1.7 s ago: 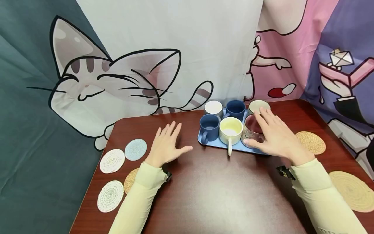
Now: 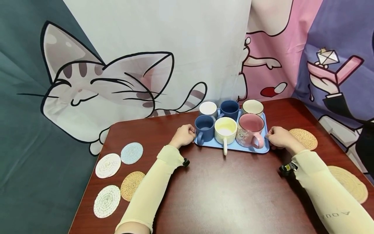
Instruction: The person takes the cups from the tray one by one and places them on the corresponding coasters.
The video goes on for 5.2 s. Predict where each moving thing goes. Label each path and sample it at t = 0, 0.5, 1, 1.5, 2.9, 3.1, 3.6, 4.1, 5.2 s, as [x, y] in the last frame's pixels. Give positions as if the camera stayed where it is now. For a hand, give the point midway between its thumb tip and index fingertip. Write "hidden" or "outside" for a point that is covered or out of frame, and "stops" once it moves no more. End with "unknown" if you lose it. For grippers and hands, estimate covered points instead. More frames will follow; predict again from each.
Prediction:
blue tray with six cups: [231, 132] [231, 133] [224, 138] [217, 144] [210, 158] stops
left hand: [194, 134] [193, 135] [186, 143] [177, 156] [168, 176] [167, 172] [168, 160] stops
right hand: [269, 138] [269, 138] [262, 141] [253, 146] [248, 158] stops

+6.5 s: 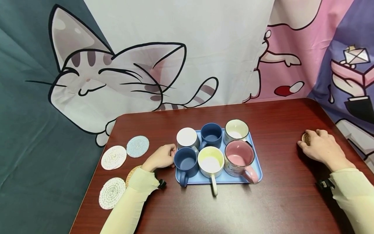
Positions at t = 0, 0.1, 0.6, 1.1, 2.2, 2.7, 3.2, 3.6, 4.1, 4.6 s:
small woven straw coaster: [313, 141] [313, 141] [310, 141] [294, 135] [261, 123] [253, 121] stops
right hand: [306, 136] [308, 137] [307, 138] [290, 134] [256, 123] [250, 121] [249, 120] [249, 120] [255, 122] [276, 134]

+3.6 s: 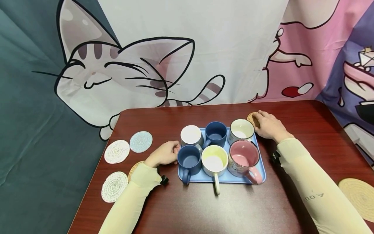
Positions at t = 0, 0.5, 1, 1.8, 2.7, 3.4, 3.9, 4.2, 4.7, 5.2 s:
large tan round coaster: [360, 198] [360, 198] [360, 198] [360, 198] hidden [353, 189] [330, 169] [313, 154] [295, 137] [287, 128]
right hand: [255, 121] [260, 122] [283, 135] [337, 168] unknown

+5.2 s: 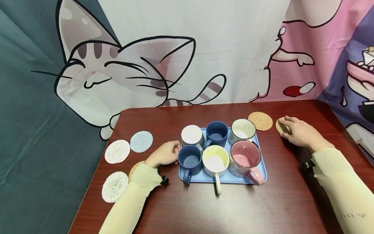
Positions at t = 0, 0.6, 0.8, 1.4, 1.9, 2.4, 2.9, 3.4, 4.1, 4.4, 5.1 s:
left hand: [177, 154] [177, 154] [177, 154] [177, 154] [177, 154] [177, 154] [177, 154] [177, 154] [178, 156] [172, 154] [149, 141]
right hand: [281, 128] [279, 124] [279, 123] [279, 123] [278, 123] [282, 123] [272, 142] [265, 158] [265, 164] stops

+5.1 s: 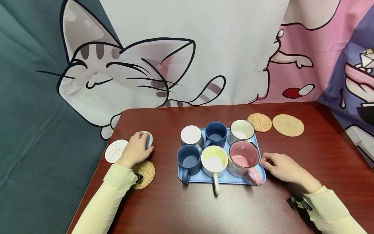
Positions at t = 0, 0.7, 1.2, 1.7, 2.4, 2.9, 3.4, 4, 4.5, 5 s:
light blue round coaster: [143, 141] [143, 140] [152, 135] [164, 129] [179, 122] [187, 120] [193, 119] stops
left hand: [149, 141] [145, 143] [154, 138] [166, 132] [179, 125] [184, 124] [190, 127] [187, 125] [179, 127] [172, 134]

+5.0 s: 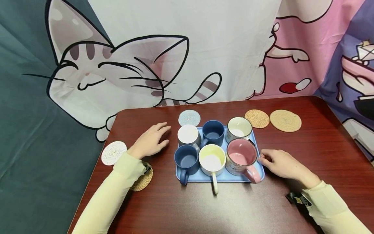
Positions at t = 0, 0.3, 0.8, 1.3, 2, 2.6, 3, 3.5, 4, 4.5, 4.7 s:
small woven straw coaster: [143, 178] [143, 178] [143, 178] [144, 175] [143, 177] [144, 175] [148, 168] [153, 157] [161, 148] [165, 138] [166, 133]
left hand: [168, 134] [163, 143] [156, 159] [150, 171] [145, 176] [146, 173] [149, 168] [155, 158] [162, 149] [167, 139] [168, 134]

